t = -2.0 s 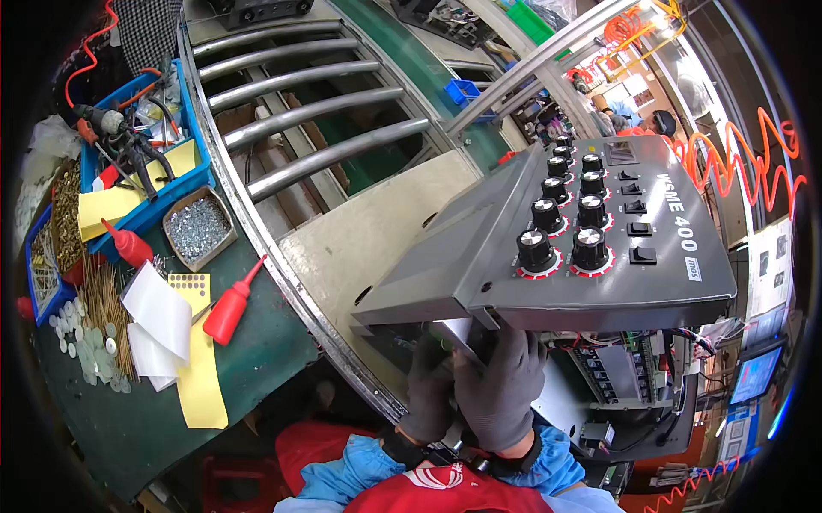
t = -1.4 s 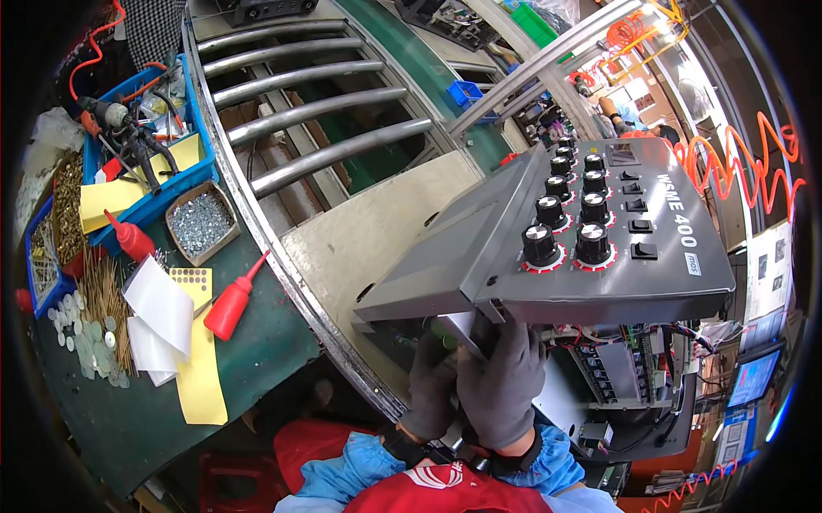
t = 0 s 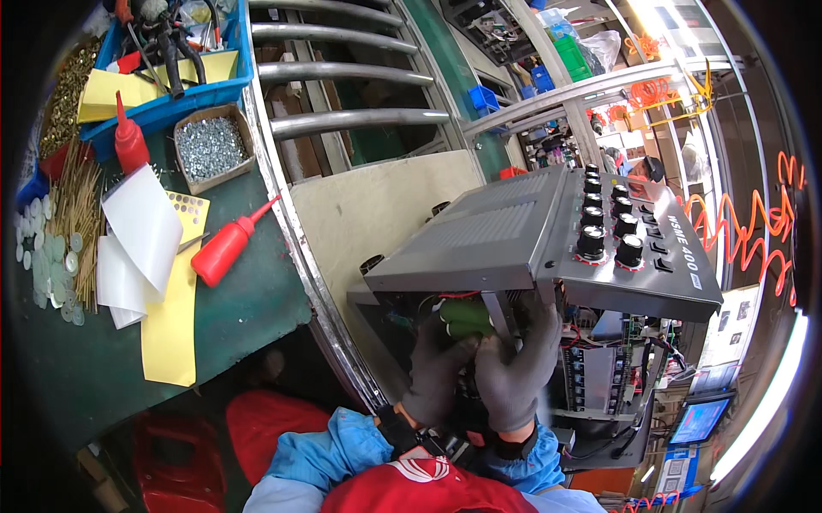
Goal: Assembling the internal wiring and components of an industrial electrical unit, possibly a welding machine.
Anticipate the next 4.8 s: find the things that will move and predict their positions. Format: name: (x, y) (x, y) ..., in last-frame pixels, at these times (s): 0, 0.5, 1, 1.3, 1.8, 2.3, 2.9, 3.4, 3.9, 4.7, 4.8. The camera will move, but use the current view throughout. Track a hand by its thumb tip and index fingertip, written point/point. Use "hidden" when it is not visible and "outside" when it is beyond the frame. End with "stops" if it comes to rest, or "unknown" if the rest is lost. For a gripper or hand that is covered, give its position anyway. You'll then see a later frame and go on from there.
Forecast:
left hand: (471, 336)/(463, 310) (488, 356)/(482, 326) (349, 214)/(334, 177) (262, 151)/(245, 121) (149, 174)/(125, 151) (328, 267)/(312, 234) (439, 355)/(438, 326) (425, 348)/(423, 318) (428, 334)/(429, 324) (424, 343)/(424, 324) (420, 352)/(411, 317)
right hand: (503, 338)/(542, 290) (509, 378)/(523, 355) (219, 173)/(219, 157) (219, 165)/(217, 154) (223, 141)/(222, 141) (206, 226)/(193, 223) (562, 317)/(554, 301) (524, 411)/(525, 400) (550, 391)/(535, 384) (517, 376)/(519, 370) (513, 374)/(508, 370)

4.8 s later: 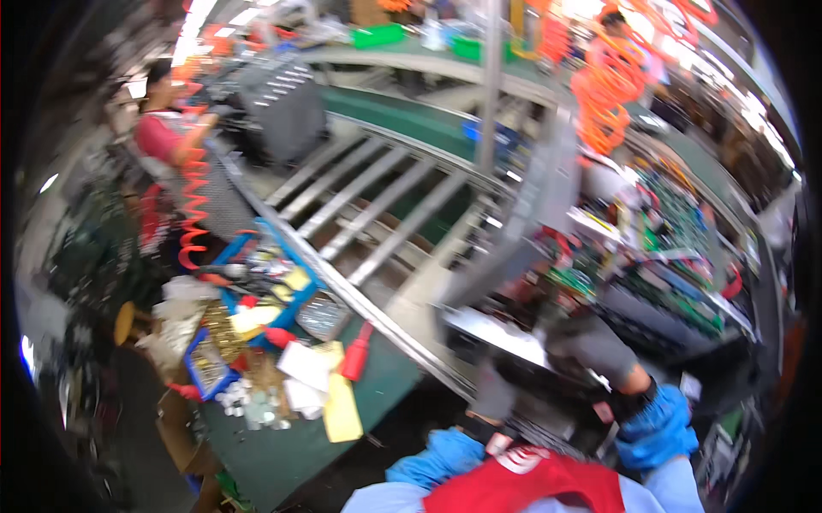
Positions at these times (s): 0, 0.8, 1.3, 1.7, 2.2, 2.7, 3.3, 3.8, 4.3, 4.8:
left hand: (515, 366)/(498, 344) (523, 354)/(516, 335) (503, 341)/(505, 329) (520, 362)/(508, 340) (496, 346)/(504, 334) (501, 348)/(504, 345) (482, 343)/(496, 344) (483, 344)/(492, 353) (484, 346)/(497, 349) (488, 353)/(498, 345)
right hand: (559, 355)/(557, 353) (558, 354)/(564, 349) (563, 358)/(563, 343) (569, 363)/(568, 335) (574, 372)/(573, 338) (588, 376)/(580, 346) (607, 371)/(603, 358) (613, 367)/(615, 359) (560, 355)/(561, 344) (543, 343)/(551, 344)

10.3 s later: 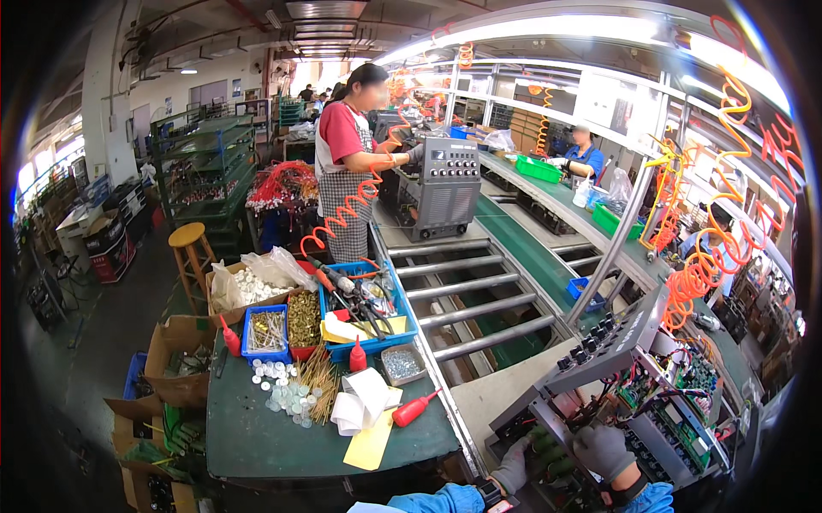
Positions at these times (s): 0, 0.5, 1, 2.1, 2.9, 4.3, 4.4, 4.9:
left hand: (533, 438)/(544, 433) (532, 437)/(544, 433) (532, 437)/(543, 432) (528, 438)/(540, 434) (513, 434)/(527, 439) (514, 437)/(528, 438) (515, 437)/(532, 438) (526, 442)/(542, 442)
right hand: (575, 444)/(583, 445) (571, 445)/(584, 446) (570, 441)/(582, 446) (586, 449)/(585, 443) (622, 460)/(622, 451) (575, 443)/(579, 439) (571, 438)/(575, 436) (572, 437)/(572, 433)

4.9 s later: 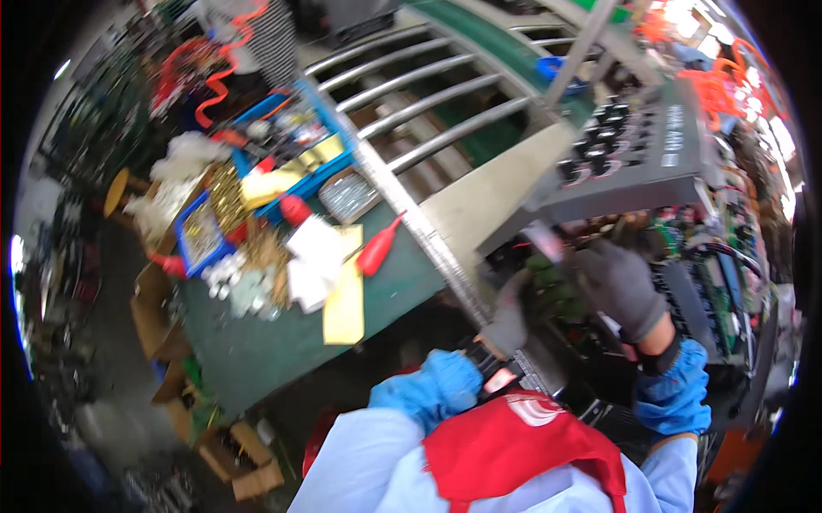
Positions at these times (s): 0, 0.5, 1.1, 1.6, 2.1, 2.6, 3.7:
green cylindrical resistor assembly: (555, 290) (549, 282) (547, 287) (544, 287) (545, 287) (537, 290) (534, 293)
right hand: (581, 274)/(581, 268) (579, 262)/(585, 257) (573, 266)/(582, 267) (569, 266)/(576, 262) stops

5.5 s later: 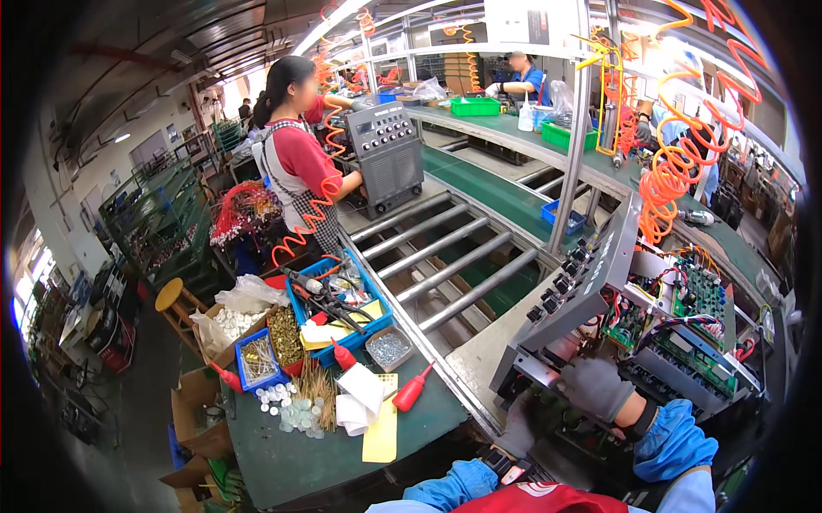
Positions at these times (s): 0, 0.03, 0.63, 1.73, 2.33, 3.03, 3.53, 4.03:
right hand: (560, 387)/(570, 383) (560, 386)/(570, 382) (557, 385)/(567, 381) (584, 390)/(578, 358) (619, 402)/(613, 385) (617, 424)/(617, 419) (567, 381)/(573, 377) (558, 379)/(564, 374)

